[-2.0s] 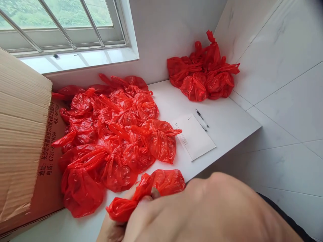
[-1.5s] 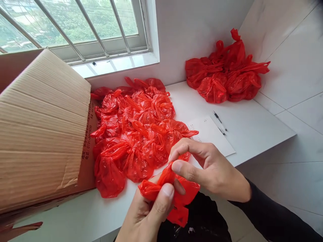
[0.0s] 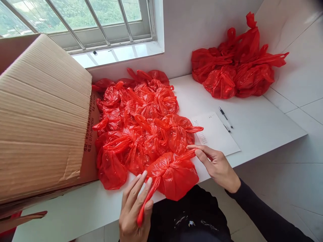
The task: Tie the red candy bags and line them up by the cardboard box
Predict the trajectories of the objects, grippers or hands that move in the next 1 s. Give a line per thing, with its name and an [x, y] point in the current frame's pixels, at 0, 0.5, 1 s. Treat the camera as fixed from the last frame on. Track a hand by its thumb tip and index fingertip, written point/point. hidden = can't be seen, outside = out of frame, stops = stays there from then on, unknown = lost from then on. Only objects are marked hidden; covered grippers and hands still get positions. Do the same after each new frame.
red plastic candy bag: [174, 176] [168, 171] [167, 169]
left hand: [148, 199]/[151, 182] [171, 183]/[172, 167] [170, 182]/[172, 165]
right hand: [197, 153]/[189, 152] [181, 181]/[172, 166] [180, 179]/[171, 164]

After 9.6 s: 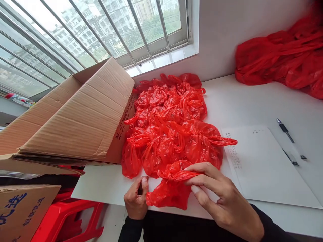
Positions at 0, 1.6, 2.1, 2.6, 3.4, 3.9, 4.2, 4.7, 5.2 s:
red plastic candy bag: [172, 186] [167, 186] [168, 182] [174, 182] [173, 190] [170, 192] stops
left hand: [145, 180]/[146, 180] [143, 183]/[146, 183] [142, 180]/[146, 177] [170, 186]/[168, 178] [170, 194]/[168, 188] [165, 192]/[166, 185] [162, 189]/[163, 183] [166, 193]/[163, 175] [164, 189]/[166, 182]
right hand: [195, 188]/[185, 186] [189, 179]/[183, 178] [189, 177]/[183, 176] [194, 186]/[188, 181] [182, 191]/[180, 189] [177, 193]/[177, 190] [174, 197]/[177, 198] [175, 196]/[176, 202] [178, 189]/[180, 192]

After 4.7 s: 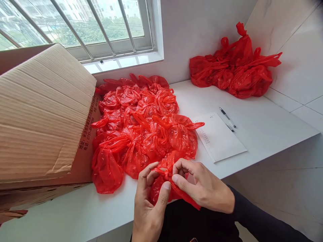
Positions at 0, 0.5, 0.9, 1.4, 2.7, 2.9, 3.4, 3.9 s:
left hand: [165, 180]/[156, 167] [162, 178]/[161, 172] [153, 178]/[155, 177] [157, 180]/[157, 177] [155, 181]/[146, 172] [162, 184]/[154, 173] [158, 180]/[152, 169] [153, 183]/[150, 175]
right hand: [174, 178]/[177, 182] [176, 169]/[178, 172] [175, 171]/[176, 168] [173, 178]/[171, 178] [191, 195]/[196, 194] [173, 183]/[166, 171] [175, 172]/[172, 174] [180, 174]/[179, 166]

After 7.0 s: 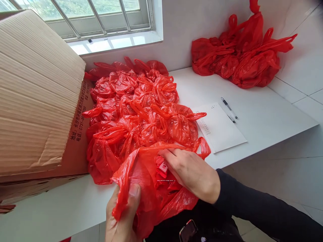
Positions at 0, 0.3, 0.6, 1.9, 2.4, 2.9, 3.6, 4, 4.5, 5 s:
red plastic candy bag: [157, 187] [154, 186] [156, 183] [162, 183] [166, 184] [168, 181] [169, 186] [167, 183] stops
left hand: [140, 184]/[134, 173] [138, 187]/[129, 182] [141, 186]/[131, 186] [147, 182]/[138, 171] [149, 185]/[145, 173] [153, 185]/[145, 171] [154, 182]/[147, 170] unknown
right hand: [171, 162]/[163, 161] [169, 173]/[164, 172] [168, 162]/[165, 163] [183, 164]/[178, 163] [192, 165]/[185, 167] [188, 161]/[189, 166] [188, 182]/[187, 183] [188, 164]/[185, 167] [187, 164]/[182, 163] [176, 159]/[173, 156]

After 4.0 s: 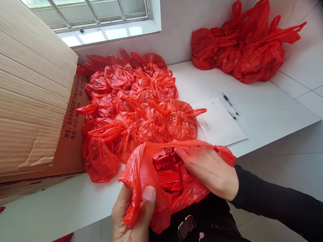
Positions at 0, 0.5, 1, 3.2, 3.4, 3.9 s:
right hand: [187, 162]/[184, 164] [186, 161]/[181, 160] [175, 157]/[171, 154] unknown

